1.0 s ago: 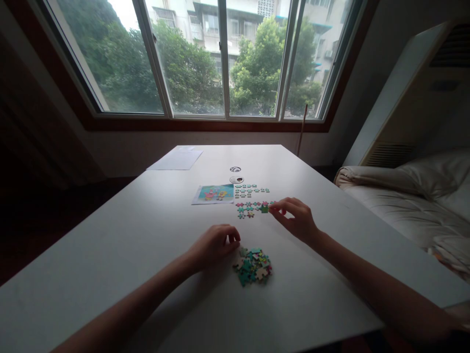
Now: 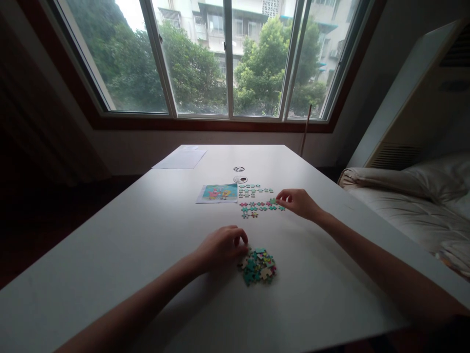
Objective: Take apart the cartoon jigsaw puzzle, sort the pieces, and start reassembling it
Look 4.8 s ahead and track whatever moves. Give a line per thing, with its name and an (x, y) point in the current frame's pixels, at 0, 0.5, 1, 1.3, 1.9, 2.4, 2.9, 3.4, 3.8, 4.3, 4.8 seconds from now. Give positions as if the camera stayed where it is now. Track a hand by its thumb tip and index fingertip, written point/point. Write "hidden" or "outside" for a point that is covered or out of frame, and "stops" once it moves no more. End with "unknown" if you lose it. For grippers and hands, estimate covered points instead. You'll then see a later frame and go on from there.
green puzzle piece: (273, 201) (277, 192) stops
green patterned puzzle piece: (246, 248) (239, 240) (240, 241) (240, 241) (244, 239) (252, 240) (272, 209) (266, 206) (263, 194) stops
teal edge puzzle piece: hidden hidden hidden hidden hidden hidden hidden hidden (256, 248) (250, 246) (246, 245)
left hand: (246, 249)/(247, 246) (233, 239)/(243, 238) (236, 242)/(244, 241) (236, 242)/(244, 241) (241, 240)/(241, 239) (253, 241)/(250, 236) (246, 239)/(246, 237) (245, 243)/(255, 243) (244, 246)/(261, 247) (246, 250)/(256, 244) (246, 245)/(250, 247)
right hand: (278, 202)/(278, 201) (280, 191)/(280, 191) (277, 190)/(277, 190) (276, 189)/(276, 189) (261, 237)/(259, 236) (257, 242)/(256, 241) (278, 211)/(276, 210) (272, 207)/(270, 207) (266, 196)/(266, 196) (263, 196)/(261, 196) (275, 189)/(274, 188)

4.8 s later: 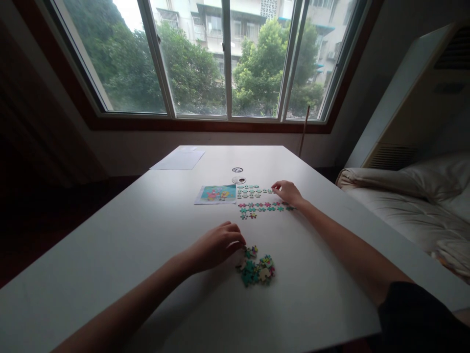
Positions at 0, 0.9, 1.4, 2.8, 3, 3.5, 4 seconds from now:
teal edge puzzle piece: (243, 246) (246, 234) (251, 233) (274, 206) (275, 205) (276, 204) (271, 201)
left hand: (243, 246)/(247, 249) (243, 234)/(245, 234) (248, 236)/(249, 231) (245, 246)/(250, 250) stops
right hand: (273, 190)/(272, 189) (269, 199)/(267, 199) (257, 240)/(257, 237) (281, 208)/(279, 207) (282, 207)/(281, 206) (283, 206)/(281, 205) (278, 202)/(278, 202)

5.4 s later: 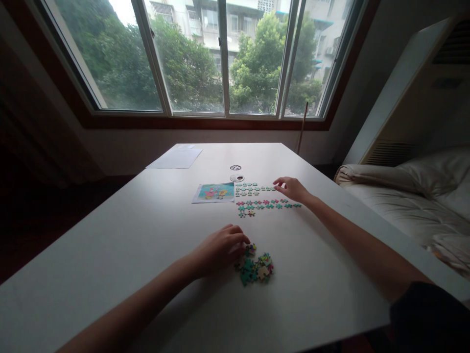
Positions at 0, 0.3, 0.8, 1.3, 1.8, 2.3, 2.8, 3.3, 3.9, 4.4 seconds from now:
multicolored puzzle piece: (253, 247) (253, 249) (253, 253) (249, 230) (252, 232) (269, 203) (268, 200) (262, 194) stops
teal puzzle piece: (248, 254) (248, 254) (248, 254) (248, 254) (248, 254) (248, 254) (250, 253) (239, 242) stops
left hand: (245, 249)/(252, 248) (250, 251)/(256, 247) (254, 256)/(258, 252) (251, 233)/(250, 232) (252, 234)/(252, 233) (243, 248)/(250, 249) (246, 254)/(252, 252) (234, 241)/(243, 242) (230, 235)/(237, 237) (234, 242)/(240, 241)
right hand: (276, 188)/(274, 186) (263, 224)/(260, 225) (265, 226)/(262, 227) (257, 237)/(253, 226) (256, 240)/(254, 230) (274, 211)/(272, 202) (273, 207)/(271, 199) (264, 196)/(265, 192) (264, 194)/(262, 193) (262, 228)/(259, 229)

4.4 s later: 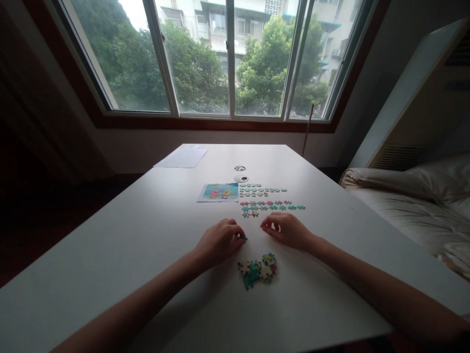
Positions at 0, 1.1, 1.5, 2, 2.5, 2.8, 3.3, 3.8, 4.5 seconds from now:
teal puzzle piece: (243, 238) (253, 238) (259, 226) (271, 209) (268, 217) (267, 217) stops
left hand: (238, 240)/(244, 240) (254, 241)/(251, 236) (251, 237)/(249, 232) (246, 239)/(246, 240) (246, 239)/(246, 240) (245, 238)/(246, 240) (246, 237)/(247, 238) (247, 237)/(247, 239) (253, 247)/(255, 250)
right hand: (265, 228)/(262, 229) (260, 241)/(258, 239) (268, 226)/(266, 227) (280, 212)/(277, 211) (274, 216)/(273, 216) (271, 221)/(265, 219) (269, 222)/(263, 219) (276, 264)/(268, 256) (269, 252)/(264, 251)

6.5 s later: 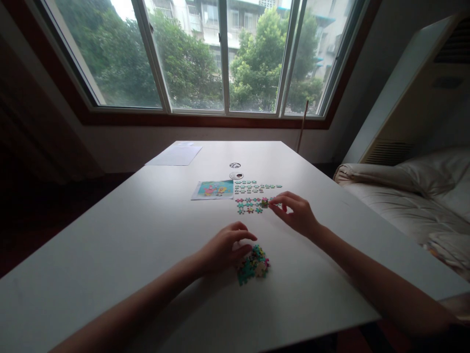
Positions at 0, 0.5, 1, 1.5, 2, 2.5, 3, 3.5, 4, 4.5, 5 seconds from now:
green and yellow puzzle piece: (264, 203) (272, 196) (268, 191) stops
teal patterned puzzle piece: hidden hidden hidden (254, 249) (253, 244) (248, 229) (249, 229) (267, 201) (271, 197) (268, 210) (268, 211)
left hand: (251, 247)/(258, 242) (255, 252)/(262, 245) (254, 255)/(260, 247) (252, 254)/(258, 250) (251, 242)/(251, 243) (249, 230)/(248, 230) (250, 230)/(249, 230) (243, 235)/(244, 237) (242, 244)/(248, 247) (243, 245)/(249, 249) (247, 248)/(254, 247)
right hand: (273, 207)/(271, 206) (281, 199)/(279, 199) (272, 192)/(273, 192) (269, 191)/(269, 191) (263, 199)/(261, 197) (255, 235)/(254, 226) (255, 235)/(253, 227) (273, 207)/(271, 202) (277, 202)/(275, 196) (273, 211)/(270, 208) (270, 210)/(267, 211)

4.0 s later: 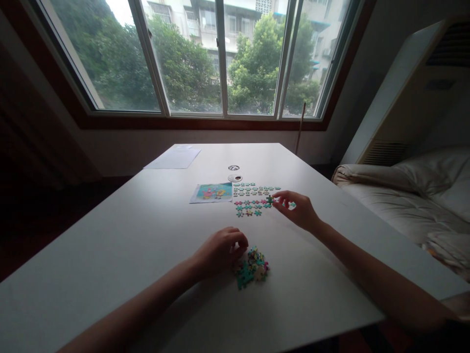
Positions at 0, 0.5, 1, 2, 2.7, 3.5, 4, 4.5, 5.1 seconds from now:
teal patterned puzzle piece: (269, 200) (267, 213) stops
dark green puzzle piece: hidden hidden hidden (253, 253) (249, 228) (267, 203) (269, 201) (274, 215) (274, 213)
yellowish patterned puzzle piece: hidden hidden hidden hidden (262, 251) (262, 251) (262, 251) (252, 248) (253, 248)
left hand: (241, 248)/(247, 251) (243, 248)/(248, 252) (246, 252)/(253, 251) (252, 251)/(250, 250) (246, 231)/(242, 232) (243, 235)/(245, 234) (241, 256)/(264, 251) (244, 248)/(251, 246) (247, 248)/(256, 246)
right hand: (276, 205)/(274, 199) (272, 214)/(269, 211) (269, 213)/(266, 214) (270, 211)/(268, 211) (257, 233)/(254, 229) (275, 208)/(273, 207) (278, 205)/(275, 204) (280, 213)/(278, 214) (277, 211)/(274, 212)

